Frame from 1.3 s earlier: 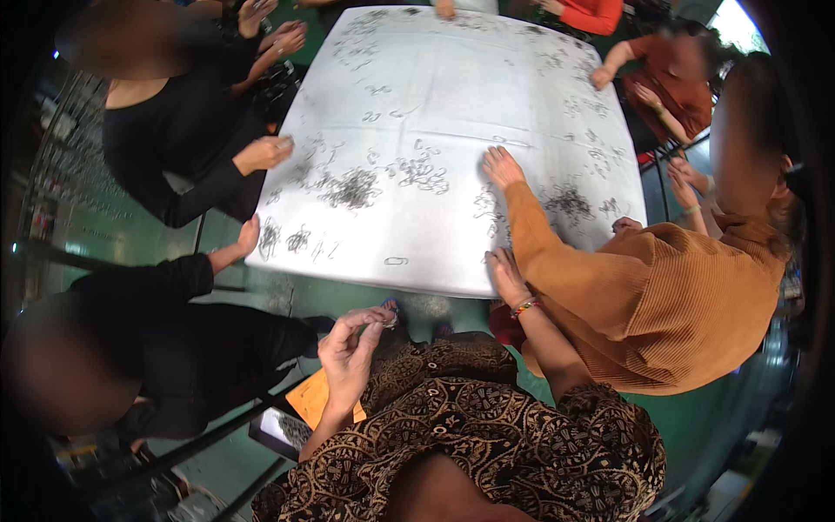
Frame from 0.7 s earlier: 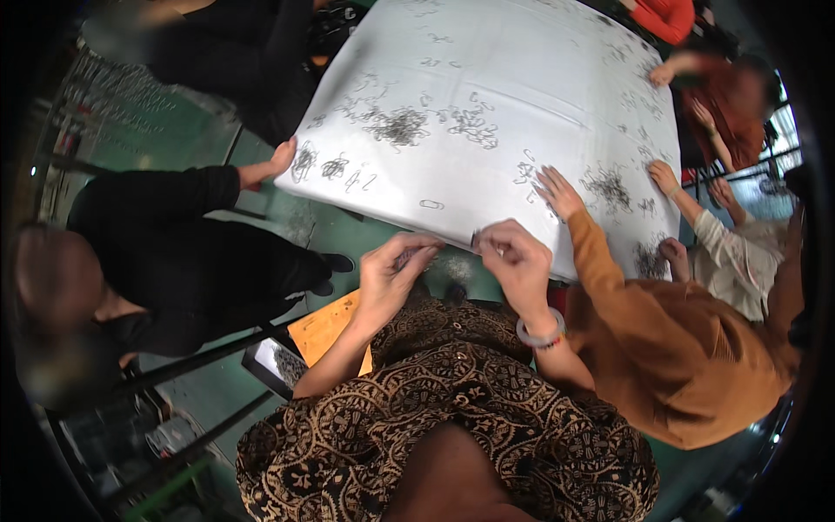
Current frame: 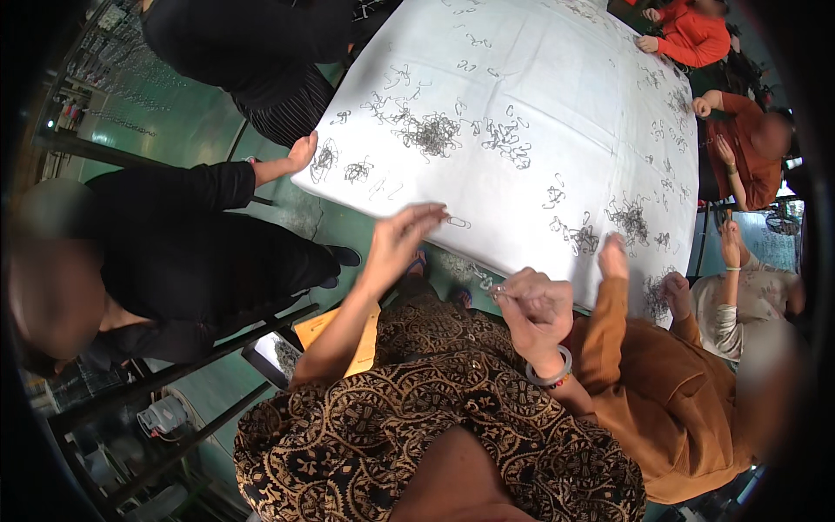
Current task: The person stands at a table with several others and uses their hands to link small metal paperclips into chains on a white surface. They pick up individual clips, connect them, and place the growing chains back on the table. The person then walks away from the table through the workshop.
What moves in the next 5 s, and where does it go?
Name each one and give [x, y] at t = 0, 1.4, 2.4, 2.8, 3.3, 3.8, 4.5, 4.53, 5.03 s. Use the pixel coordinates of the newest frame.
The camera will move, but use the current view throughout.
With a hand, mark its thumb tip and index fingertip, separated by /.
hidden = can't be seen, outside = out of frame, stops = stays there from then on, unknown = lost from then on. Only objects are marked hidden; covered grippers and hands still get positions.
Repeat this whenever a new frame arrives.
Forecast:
long paperclip chain: [493, 290] [475, 294] [471, 280] [472, 291] [465, 306] [466, 314] [466, 323] [465, 321] [362, 349]
left hand: [433, 222]/[439, 212] [454, 287]/[455, 286] [447, 277]/[447, 270] [466, 297]/[467, 287] [448, 144]/[448, 143] [461, 153]/[460, 154] [451, 343]/[449, 334] [449, 340]/[447, 331] [346, 324]/[340, 320]
right hand: [499, 297]/[524, 289] [496, 272]/[500, 253] [489, 293]/[490, 277] [484, 300]/[503, 286] [482, 330]/[497, 316] [478, 317]/[494, 301] [475, 316]/[496, 298] [473, 316]/[492, 298] [508, 259]/[500, 229]

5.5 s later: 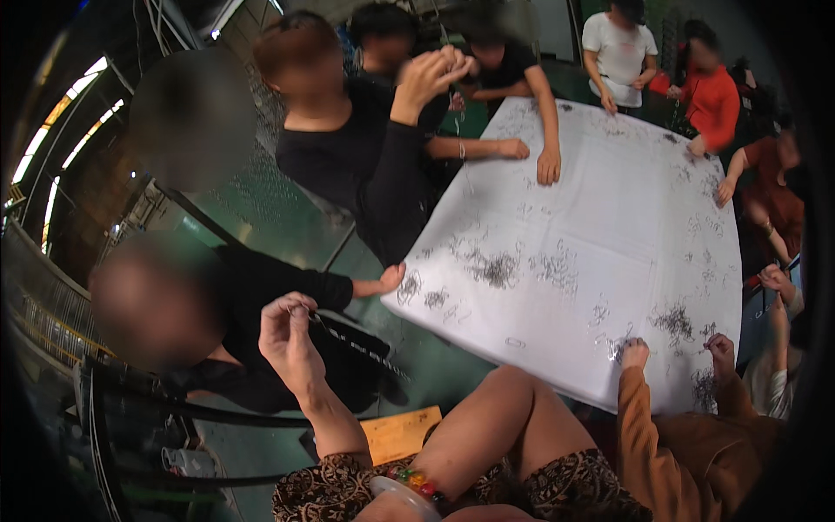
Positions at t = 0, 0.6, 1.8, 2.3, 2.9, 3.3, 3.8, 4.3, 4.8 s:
long paperclip chain: [355, 345] [350, 322] [344, 287] hidden hidden hidden hidden hidden hidden
short paperclip chain: hidden hidden hidden [611, 308] [547, 368] [557, 362] [551, 345] [536, 353] [546, 355]
left hand: [300, 306]/[296, 302] [303, 293]/[288, 284] [295, 270]/[291, 266] [365, 326]/[362, 320] [503, 290]/[506, 288] [510, 266]/[510, 267] [476, 295]/[476, 294] [442, 280]/[442, 276] [497, 276]/[497, 274]
right hand: [279, 518]/outside [268, 406]/[212, 443] [596, 314]/[609, 298] [607, 314]/[610, 307] [553, 373]/[558, 356] [557, 365]/[568, 351] [553, 348]/[553, 343] [540, 354]/[539, 349] [549, 356]/[548, 352]

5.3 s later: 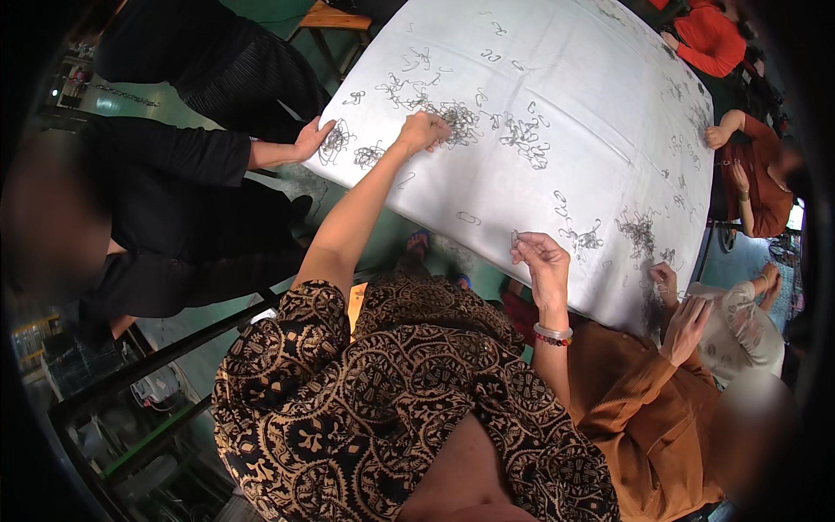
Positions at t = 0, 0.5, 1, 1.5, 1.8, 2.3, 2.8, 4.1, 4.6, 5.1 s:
short paperclip chain: [519, 248] [521, 247] [519, 242] [515, 233] [523, 244] [500, 230] [509, 237] [512, 247] stops
left hand: [447, 135]/[446, 132] [453, 144]/[447, 144] [333, 135]/[328, 137] [433, 176]/[427, 170] [417, 167]/[409, 162] [415, 171]/[412, 166] [344, 135]/[341, 132] [360, 105]/[347, 97] [360, 104]/[349, 99] [361, 105]/[356, 92]

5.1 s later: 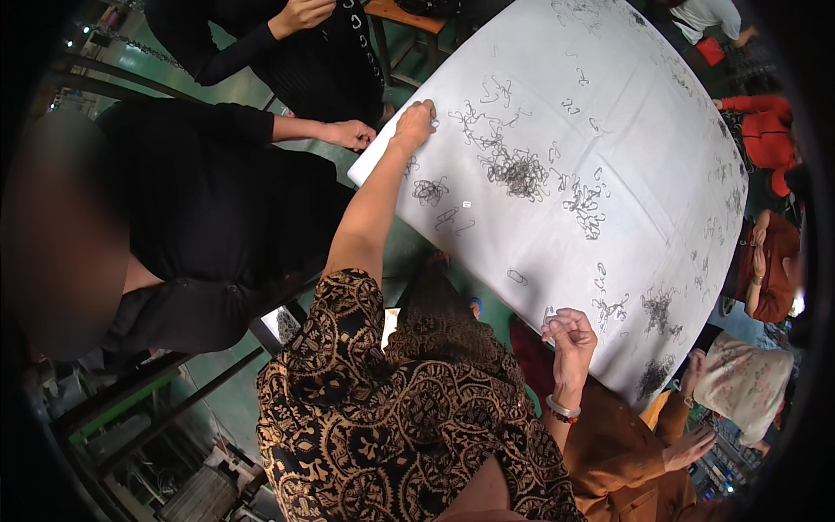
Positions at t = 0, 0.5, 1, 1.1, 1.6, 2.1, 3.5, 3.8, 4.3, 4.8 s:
short paperclip chain: [548, 316] [552, 311] [561, 318] [562, 324] [560, 327] [558, 312] [556, 288] [521, 271] [549, 273] [578, 279]
small bunch of silver clips: [433, 123] [473, 127] [555, 216] [560, 228] hidden hidden hidden hidden hidden hidden
left hand: [432, 130]/[430, 115] [464, 122]/[471, 117] [519, 180]/[561, 206] [533, 199]/[566, 218] [500, 184]/[494, 185] [489, 163]/[486, 160] [560, 277]/[560, 274] [525, 261]/[526, 257] [540, 269]/[541, 263] [519, 222]/[523, 206]
right hand: [553, 322]/[558, 314] [557, 316]/[562, 310] [564, 325]/[568, 317] [564, 331]/[569, 323] [562, 335]/[568, 326] [561, 321]/[567, 310] [556, 295]/[569, 281] [550, 263]/[549, 255] [563, 283]/[563, 277] [589, 281]/[591, 273]

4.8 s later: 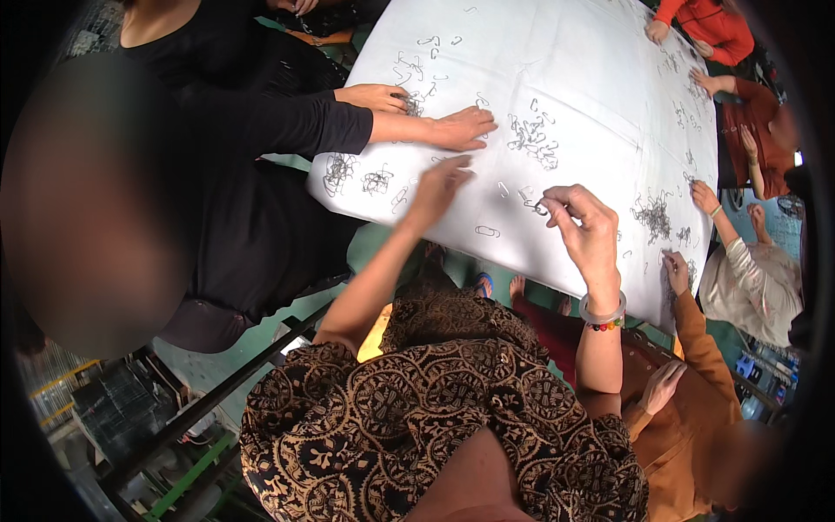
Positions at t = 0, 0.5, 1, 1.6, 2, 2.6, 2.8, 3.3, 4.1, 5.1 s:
short paperclip chain: [538, 206] [553, 197] [548, 193] [533, 200] [498, 184] [549, 201] [554, 202] [583, 208] [586, 221] [588, 229]
left hand: [468, 178]/[468, 162] [445, 156]/[445, 151] [543, 193]/[544, 186] [533, 182]/[533, 177] [497, 185]/[496, 179] [539, 204]/[539, 196] [540, 207]/[541, 194] [404, 137]/[404, 135] [399, 135]/[396, 136] [430, 195]/[431, 192]
right hand: [550, 204]/[549, 195] [566, 197]/[565, 186] [554, 197]/[553, 188] [557, 193]/[563, 173] [535, 197]/[533, 189] [556, 211]/[567, 192] [564, 204]/[584, 184] [621, 213]/[651, 203] [618, 227]/[656, 206] [623, 227]/[665, 204]

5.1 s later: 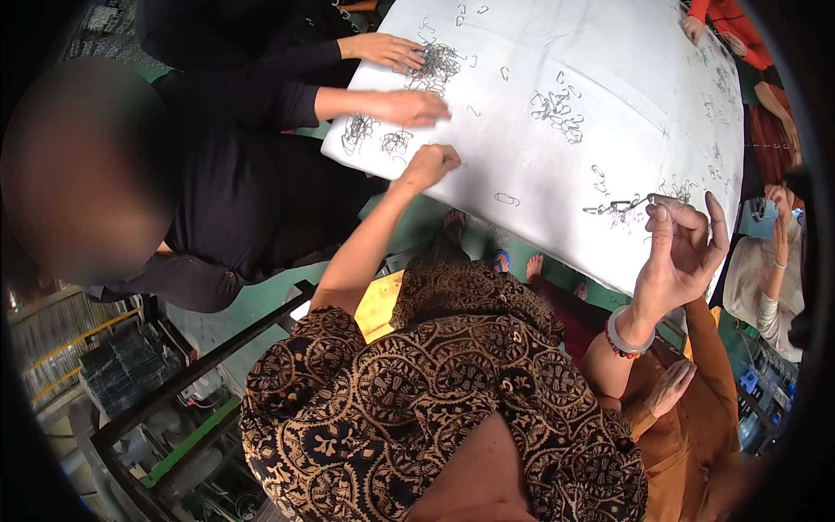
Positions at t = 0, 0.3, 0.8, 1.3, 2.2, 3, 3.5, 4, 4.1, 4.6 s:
short paperclip chain: [621, 206] [635, 200] [619, 180] [564, 160] [540, 133] [593, 156] [583, 161] [618, 185] [599, 181] [564, 150]
metal paperclip: hidden hidden hidden hidden hidden hidden [411, 78] [435, 73] [473, 74] [568, 136]
left hand: [451, 157]/[452, 154] [469, 103]/[474, 99] [490, 115]/[494, 116] [573, 144]/[574, 136] [525, 134]/[525, 118] [576, 160]/[577, 154] [405, 77]/[402, 76] [432, 69]/[433, 70] [471, 77]/[473, 77] [566, 137]/[570, 127]
right hand: [658, 209]/[705, 192] [660, 217]/[706, 204] [629, 189]/[669, 159] [576, 160]/[602, 115] [549, 131]/[547, 123] [604, 165]/[629, 157] [642, 170]/[677, 163] [641, 192]/[672, 182] [628, 184]/[655, 173] [571, 159]/[591, 145]

